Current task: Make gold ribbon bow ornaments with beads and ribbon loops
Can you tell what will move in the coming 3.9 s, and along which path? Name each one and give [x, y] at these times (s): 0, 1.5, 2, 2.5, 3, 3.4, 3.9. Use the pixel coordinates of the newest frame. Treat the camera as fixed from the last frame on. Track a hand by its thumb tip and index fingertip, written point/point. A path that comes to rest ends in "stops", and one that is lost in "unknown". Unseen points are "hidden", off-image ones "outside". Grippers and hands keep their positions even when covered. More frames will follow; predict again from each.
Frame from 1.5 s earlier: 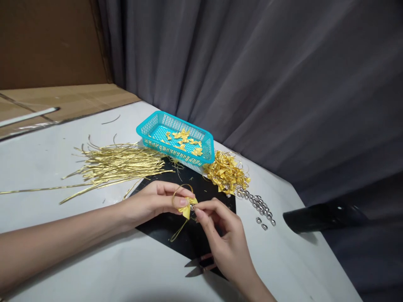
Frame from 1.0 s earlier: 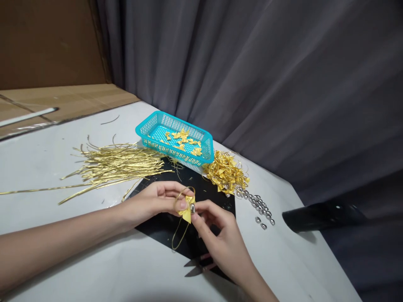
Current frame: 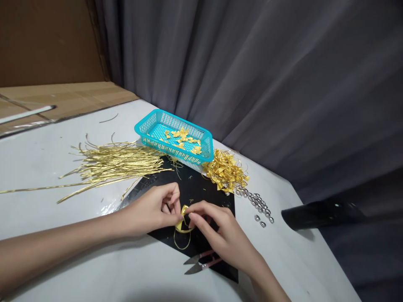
gold ribbon bow with bead and loop: [183, 218] [182, 229] [182, 230] [188, 234] [190, 228] [188, 230] [187, 243]
needle with gold thread: [182, 240] [231, 222] [244, 236] [255, 251] [198, 227] [194, 233] [195, 241]
left hand: [181, 217]/[172, 205] [182, 230]/[172, 213] [181, 231]/[171, 214] [195, 235]/[173, 211] [193, 227]/[170, 207] [193, 230]/[171, 208] [189, 246]/[170, 216]
right hand: [192, 214]/[185, 217] [287, 203]/[288, 208] unknown

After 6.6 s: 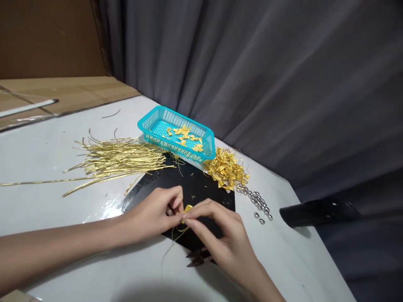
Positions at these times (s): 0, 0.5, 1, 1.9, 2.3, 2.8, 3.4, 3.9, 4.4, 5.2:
gold ribbon bow with bead and loop: [187, 213] [188, 211] [192, 215] [182, 202] [184, 209] [191, 208] [193, 204] stops
needle with gold thread: [170, 247] [179, 233] [183, 242] [275, 213] [191, 229] [201, 221] [199, 220] stops
left hand: [181, 214]/[173, 209] [186, 213]/[173, 202] [192, 215]/[172, 201] [174, 206]/[169, 202] [178, 214]/[172, 210] [194, 207]/[172, 197] [192, 204]/[172, 195] [192, 203]/[170, 195] [191, 205]/[169, 195] [194, 204]/[172, 196]
right hand: [188, 223]/[185, 225] [193, 227]/[188, 232] [201, 218]/[198, 221] outside/[402, 194] [194, 229]/[192, 235] [201, 207]/[194, 209] [203, 208]/[195, 210] [200, 209]/[195, 212] [200, 209]/[194, 214] [197, 205]/[194, 209]

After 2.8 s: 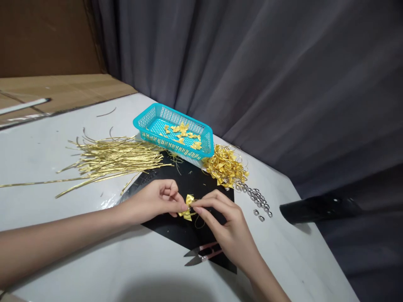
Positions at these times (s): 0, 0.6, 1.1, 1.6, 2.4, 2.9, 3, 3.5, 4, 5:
gold ribbon bow with bead and loop: [188, 207] [190, 203] stops

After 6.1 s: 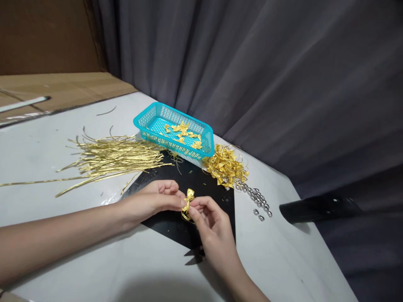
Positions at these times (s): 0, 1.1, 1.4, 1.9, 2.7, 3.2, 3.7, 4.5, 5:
right hand: [190, 205]/[189, 207] [191, 206]/[190, 209] [191, 206]/[190, 209] [189, 207]/[189, 210] [195, 207]/[191, 211] [197, 208]/[191, 212] [196, 210]/[187, 211] [200, 215]/[190, 210] [199, 214]/[189, 212]

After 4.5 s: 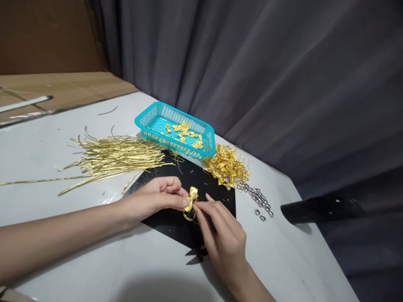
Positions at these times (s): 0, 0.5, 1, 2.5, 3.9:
gold ribbon bow with bead and loop: [191, 200] [191, 203] [191, 203] [187, 190] [183, 211]
needle with gold thread: [195, 221] [195, 223] [194, 222] [220, 218] [192, 216]
left hand: [192, 202]/[172, 194] [192, 206]/[174, 197] [192, 205]/[173, 196] [189, 192]/[169, 186] [176, 217]/[173, 208]
right hand: [201, 214]/[192, 209] [201, 214]/[190, 212] [197, 210]/[189, 212] [243, 230]/[237, 220] [201, 203]/[197, 208]

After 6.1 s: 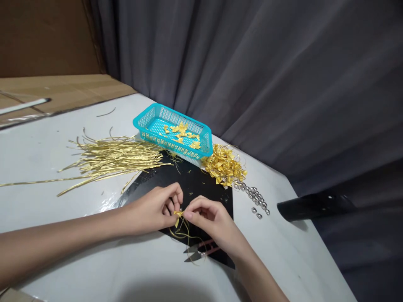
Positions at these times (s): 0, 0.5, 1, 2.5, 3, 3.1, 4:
gold ribbon bow with bead and loop: [179, 216] [177, 215] [179, 210] [185, 204] [188, 202] [188, 201] [186, 195]
needle with gold thread: [188, 235] [191, 236] [188, 235] [204, 210] [208, 200] [208, 203] [207, 200]
left hand: [175, 219]/[181, 207] [177, 214]/[176, 206] [182, 212]/[176, 201] [185, 206]/[176, 200] [187, 201]/[172, 197] [186, 202]/[172, 196] [187, 194]/[167, 186]
right hand: [184, 213]/[184, 219] [182, 209]/[183, 213] [182, 206]/[183, 210] [215, 201]/[209, 211] [222, 188]/[214, 194] [222, 193]/[216, 204] [223, 201]/[223, 209]

